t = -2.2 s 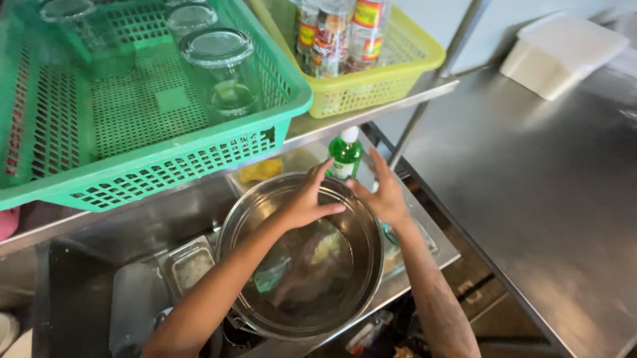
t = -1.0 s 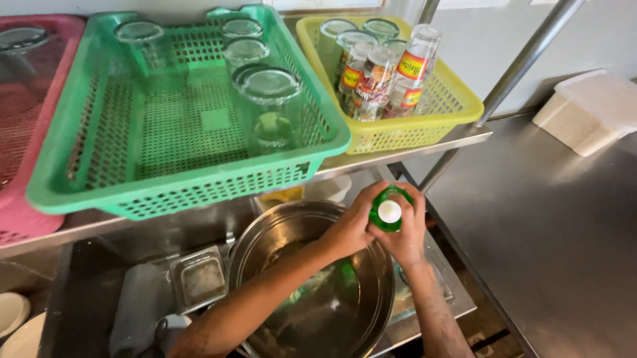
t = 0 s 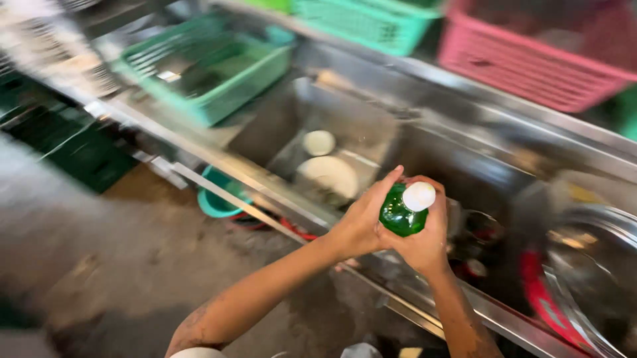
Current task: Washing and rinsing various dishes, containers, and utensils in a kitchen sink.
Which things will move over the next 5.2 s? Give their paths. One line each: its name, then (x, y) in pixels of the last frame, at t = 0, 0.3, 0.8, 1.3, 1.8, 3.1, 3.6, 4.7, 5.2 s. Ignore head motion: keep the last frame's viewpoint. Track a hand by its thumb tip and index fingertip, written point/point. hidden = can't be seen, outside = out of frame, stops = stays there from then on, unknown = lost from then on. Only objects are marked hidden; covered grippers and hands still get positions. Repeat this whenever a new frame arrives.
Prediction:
green dish soap bottle with white cap: (404, 211) (297, 201) (214, 127) (184, 107) (169, 106) (149, 110) (144, 108) (138, 76) (171, 75)
shallow mint-green perforated dish basket: (207, 68) (207, 68) (207, 68) (207, 68) (207, 68) (219, 69) (227, 70) (246, 70) (244, 70)
left hand: (403, 235)/(396, 168) (307, 223)/(285, 164) (228, 144)/(212, 104) (197, 126)/(189, 93) (176, 123)/(170, 88) (166, 117)/(140, 94) (160, 111)/(133, 88) (151, 81)/(131, 55) (181, 81)/(165, 55)
right hand: (377, 223)/(414, 182) (281, 216)/(300, 168) (204, 138)/(211, 95) (170, 114)/(182, 81) (191, 111)/(194, 96) (199, 132)/(205, 116) (216, 117)/(231, 104) (193, 72)/(201, 69) (219, 90)/(234, 89)

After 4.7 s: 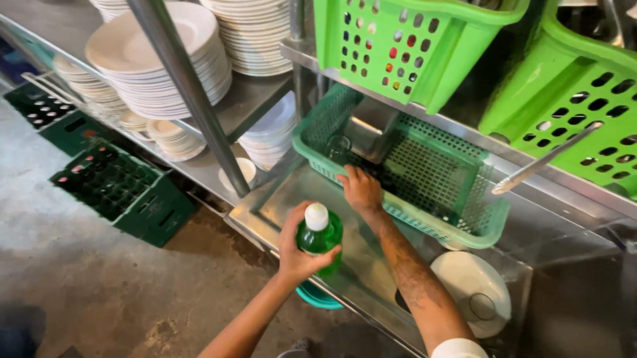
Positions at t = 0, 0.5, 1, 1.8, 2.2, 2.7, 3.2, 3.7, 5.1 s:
green dish soap bottle with white cap: (320, 237) (344, 216) (347, 215) (347, 215) (343, 220) stops
left hand: (339, 246)/(312, 208) (359, 223)/(341, 188) (363, 229)/(343, 184) (354, 241)/(325, 180) (369, 258)/(337, 208) (468, 348)/(492, 330) outside (474, 317)/(501, 295) (486, 309)/(502, 289)
right hand: (338, 176)/(346, 169) (366, 195)/(381, 189) (368, 199)/(380, 180) (376, 216)/(381, 188) (387, 231)/(404, 211) outside outside (534, 348)/(563, 339) (516, 328)/(518, 317)

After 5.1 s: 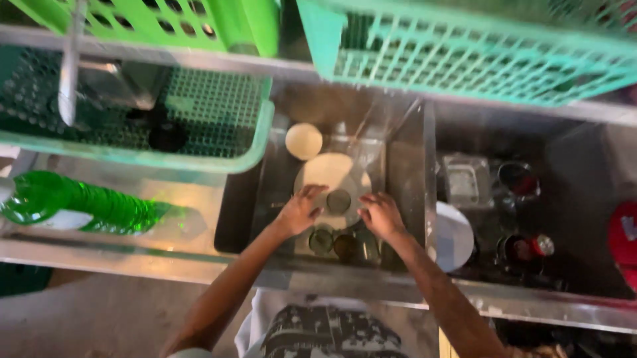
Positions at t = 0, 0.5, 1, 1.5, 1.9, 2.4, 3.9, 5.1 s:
left hand: (321, 211)/(326, 187) (323, 223)/(331, 196) (328, 239)/(344, 211) (319, 242)/(334, 211) (323, 238)/(341, 207) (346, 222)/(351, 188) (320, 225)/(325, 199) (336, 228)/(341, 192)
right hand: (360, 211)/(361, 200) (364, 219)/(363, 207) (367, 243)/(361, 222) (338, 236)/(338, 212) (346, 242)/(348, 216) (381, 232)/(376, 209) (340, 207)/(341, 213) (348, 220)/(347, 219)

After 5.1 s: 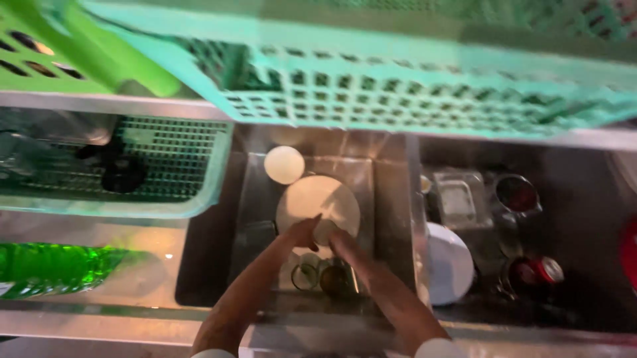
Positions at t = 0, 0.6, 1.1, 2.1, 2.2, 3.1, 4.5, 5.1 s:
clear drinking glass: hidden hidden hidden (434, 224) (394, 226) (307, 245) hidden hidden
left hand: (317, 252)/(320, 213) (362, 217)/(369, 181) (445, 245)/(465, 222) (442, 217)/(444, 185) (396, 215)/(397, 189) (295, 250)/(301, 234) (448, 243)/(465, 231) (446, 247)/(456, 231)
right hand: (331, 240)/(331, 239) (358, 216)/(353, 186) (451, 255)/(450, 239) (451, 207)/(448, 212) (405, 206)/(404, 214) (314, 235)/(311, 230) (459, 238)/(458, 231) (449, 261)/(459, 243)

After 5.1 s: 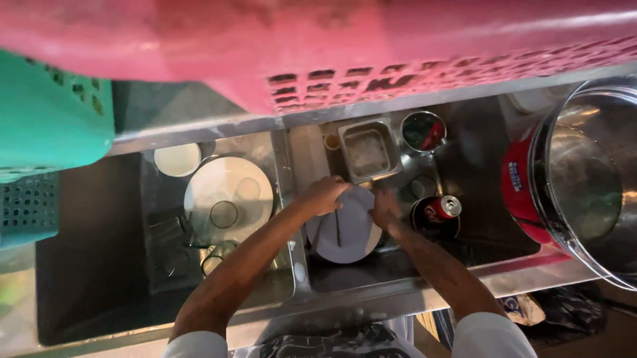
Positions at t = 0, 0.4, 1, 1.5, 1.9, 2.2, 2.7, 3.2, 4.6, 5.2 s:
round white plate: (344, 226) (338, 216) (310, 162) (207, 202) (202, 222) (193, 228) (159, 185) stops
black oval serving basket: hidden hidden (347, 222) (347, 222) (347, 222) (347, 222) (347, 222) (347, 222) (334, 190) (366, 204)
white paper liner: hidden hidden (354, 222) (354, 222) (354, 222) (354, 222) (354, 222) (354, 222) (329, 197) (360, 213)
small cup of yellow sauce: hidden hidden (351, 222) (351, 222) (351, 222) (351, 222) (351, 222) (351, 222) (321, 203) (352, 224)
small cup of red sauce: hidden hidden hidden hidden hidden hidden hidden hidden (308, 176) (337, 194)
left hand: (340, 208)/(349, 189) (340, 207)/(348, 187) (269, 150)/(264, 125) (177, 211)/(163, 198) (188, 226)/(185, 209) (188, 227)/(191, 212) (223, 183)/(231, 172) (339, 198)/(345, 194) (292, 166)/(298, 147) (323, 182)/(334, 170)
right hand: (368, 212)/(376, 192) (356, 196)/(358, 185) (367, 126)/(365, 114) (239, 170)/(236, 165) (237, 191)/(236, 186) (241, 206)/(243, 197) (274, 160)/(266, 155) (366, 192)/(365, 187) (367, 202)/(363, 190) (405, 215)/(408, 204)

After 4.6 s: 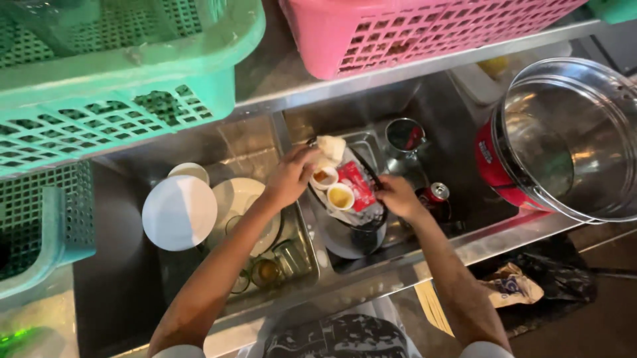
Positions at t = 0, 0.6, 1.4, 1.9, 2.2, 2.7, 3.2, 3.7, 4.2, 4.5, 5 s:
black oval serving basket: (346, 189) (378, 195) (368, 196) (412, 221) (439, 252) (561, 320) (633, 304) (627, 300) (600, 294) (605, 291) (594, 322)
white paper liner: (346, 191) (377, 198) (367, 198) (414, 219) (446, 250) (572, 318) outside outside (620, 293) (618, 289) (624, 275)
small cup of yellow sauce: (340, 197) (373, 208) (364, 210) (408, 227) (440, 257) (566, 323) hidden hidden hidden hidden hidden
small cup of red sauce: (323, 177) (353, 187) (341, 189) (387, 198) (423, 223) (552, 288) hidden hidden hidden hidden hidden
left hand: (313, 166)/(316, 149) (341, 176)/(349, 164) (341, 172)/(343, 167) (386, 181)/(396, 171) (443, 200)/(454, 196) (584, 275)/(590, 278) (613, 282)/(617, 284) (603, 273)/(611, 275) (582, 294)/(591, 289) (591, 312)/(587, 310) (589, 258)/(586, 258)
right hand: (376, 196)/(371, 186) (413, 197)/(414, 188) (399, 195)/(398, 187) (444, 224)/(443, 213) (471, 272)/(470, 256) (616, 344)/(609, 329) outside outside outside outside outside

